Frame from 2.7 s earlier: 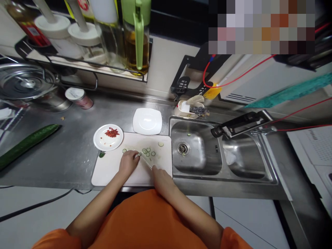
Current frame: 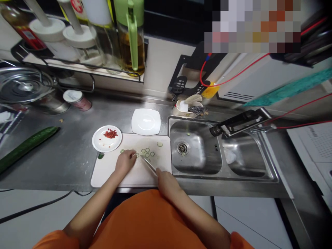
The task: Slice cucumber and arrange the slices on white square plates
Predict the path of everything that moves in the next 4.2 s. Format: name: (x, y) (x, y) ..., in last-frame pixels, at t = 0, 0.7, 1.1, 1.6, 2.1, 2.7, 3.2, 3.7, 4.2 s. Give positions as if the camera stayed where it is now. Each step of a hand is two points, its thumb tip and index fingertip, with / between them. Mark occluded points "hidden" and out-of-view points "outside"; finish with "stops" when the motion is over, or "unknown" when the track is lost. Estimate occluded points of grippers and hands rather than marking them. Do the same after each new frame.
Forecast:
thin cucumber slice: (137, 154) (137, 155) (137, 155) (138, 155) (123, 152) stops
thin cucumber slice: (143, 151) (143, 151) (143, 151) (143, 151) (143, 151) (143, 151) (141, 152) (137, 154) (137, 154)
left hand: (135, 155)/(136, 154) (136, 156)/(137, 154) (136, 155)/(137, 154) (135, 156)/(136, 157) (122, 153)/(121, 153) (141, 151)/(144, 148) (139, 152)/(141, 153) (134, 155)/(136, 153) (135, 155)/(136, 154)
right hand: (163, 178)/(158, 174) (157, 175)/(153, 171) (156, 175)/(152, 171) (162, 178)/(158, 176) (164, 180)/(158, 175) (163, 179)/(158, 175) (163, 178)/(158, 176) (161, 177)/(156, 173) (157, 174)/(152, 171)

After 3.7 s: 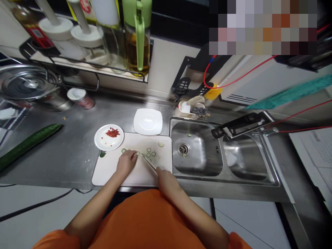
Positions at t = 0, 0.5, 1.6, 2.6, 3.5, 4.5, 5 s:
thin cucumber slice: (138, 154) (138, 153) (138, 154) (123, 151) stops
thin cucumber slice: (149, 150) (149, 150) (149, 150) (149, 150) (140, 153) stops
left hand: (135, 155)/(137, 153) (136, 155)/(137, 153) (136, 154)/(137, 155) (143, 150)/(144, 147) (139, 152)/(139, 153) stops

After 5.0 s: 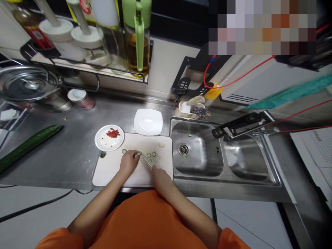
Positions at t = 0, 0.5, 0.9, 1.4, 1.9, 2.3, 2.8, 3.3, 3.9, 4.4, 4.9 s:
kitchen knife with black handle: (149, 165) (153, 167) (153, 167) (154, 168) (155, 169) (155, 168) (151, 163) (149, 163) (150, 164) (153, 166) (152, 166)
thin cucumber slice: (140, 154) (140, 153) (126, 151) (125, 151) (124, 151) (124, 151) (124, 151) (124, 151) (124, 151) hidden hidden
thin cucumber slice: (149, 155) (149, 155) (149, 155) (149, 155) (149, 155) (141, 151) (139, 151) (140, 151) (140, 152) (132, 152) (125, 151)
left hand: (138, 154)/(139, 153) (138, 154)/(139, 155) (126, 151)/(124, 152) (140, 152)/(140, 150) (147, 155)/(149, 156) (140, 151)/(141, 153) (138, 153)/(139, 152) (138, 152)/(139, 152) (138, 152)/(139, 152) (131, 152)/(131, 154) (122, 151)/(122, 151)
right hand: (158, 175)/(154, 171) (164, 180)/(159, 176) (165, 180)/(160, 176) (165, 179)/(160, 176) (166, 180)/(162, 178) (166, 179)/(161, 177) (161, 173)/(156, 169) (158, 172)/(154, 169) (160, 174)/(155, 171) (164, 181)/(159, 175) (164, 181)/(159, 175)

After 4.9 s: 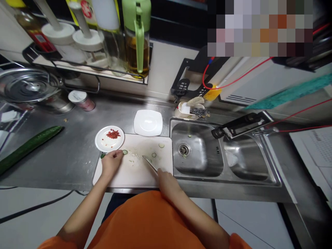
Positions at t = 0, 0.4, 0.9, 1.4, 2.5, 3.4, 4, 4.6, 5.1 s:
kitchen knife with black handle: (153, 167) (153, 169) (154, 169) (152, 166) (147, 162) (152, 166) (152, 167) (153, 168) (171, 155)
thin cucumber slice: (154, 155) (154, 155) (154, 155) (141, 153) (139, 152) (139, 152) (129, 152) (124, 152) hidden
left hand: (122, 152)/(122, 152) (150, 153)/(152, 151) (151, 154)/(153, 154) (137, 152)/(140, 154) (138, 153)/(139, 153) (138, 153)/(139, 151) (128, 152)/(127, 153) (125, 153)/(123, 150) (130, 153)/(131, 147)
right hand: (164, 181)/(159, 176) (163, 179)/(159, 176) (163, 179)/(159, 177) (163, 177)/(157, 174) (157, 173)/(153, 170) (162, 178)/(157, 174) (163, 181)/(158, 175) (163, 180)/(158, 174) (171, 174)/(170, 159)

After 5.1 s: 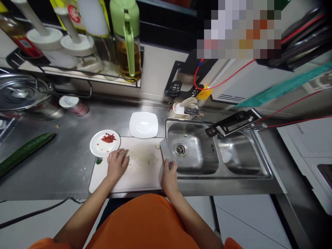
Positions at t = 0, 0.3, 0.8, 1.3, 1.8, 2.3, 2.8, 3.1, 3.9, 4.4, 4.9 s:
white square plate: (144, 125) (144, 125) (144, 125) (144, 125) (143, 149) (142, 156) stops
thin cucumber slice: hidden hidden hidden hidden (121, 156) (121, 156) (121, 155) (122, 155) (122, 156) (138, 151) (141, 148)
left hand: (127, 157)/(127, 150) (129, 149)/(130, 143) (133, 133)/(130, 132) (134, 133)/(132, 132) (130, 160)/(128, 159) (129, 168)/(127, 167) (120, 155)/(121, 152) (121, 156)/(123, 153) (120, 158)/(121, 157) (136, 151)/(137, 149) (140, 146)/(141, 147)
right hand: (169, 174)/(167, 160) (166, 170)/(165, 158) (164, 164)/(164, 156) (158, 134)/(156, 132) (161, 161)/(156, 157) (161, 168)/(156, 164) (155, 171)/(154, 162) (149, 173)/(149, 164) (143, 165)/(141, 161) (139, 151)/(138, 153) (143, 146)/(142, 147)

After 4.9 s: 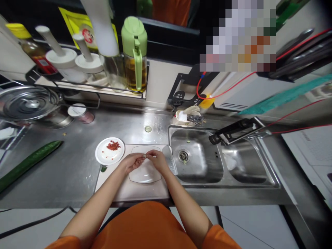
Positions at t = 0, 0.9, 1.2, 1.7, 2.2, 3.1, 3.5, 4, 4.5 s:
thin cucumber slice: hidden (124, 163) (124, 163) (124, 163) (124, 163) (126, 163) (124, 163) (126, 164) (138, 160)
thin cucumber slice: (145, 156) (147, 148) stops
left hand: (144, 154)/(144, 155) (145, 147)/(147, 145) (145, 147)/(147, 146) (144, 150)/(146, 148) (145, 150)/(146, 150) (124, 161)/(125, 157) (122, 165)/(124, 161) (124, 166)/(124, 166) (137, 160)/(137, 158)
right hand: (147, 154)/(146, 156) (150, 151)/(148, 152) (150, 150)/(148, 151) (150, 157)/(147, 152) (150, 158)/(146, 150) (151, 165)/(148, 160) (149, 172)/(146, 171) (147, 170)/(144, 172) (140, 160)/(139, 161)

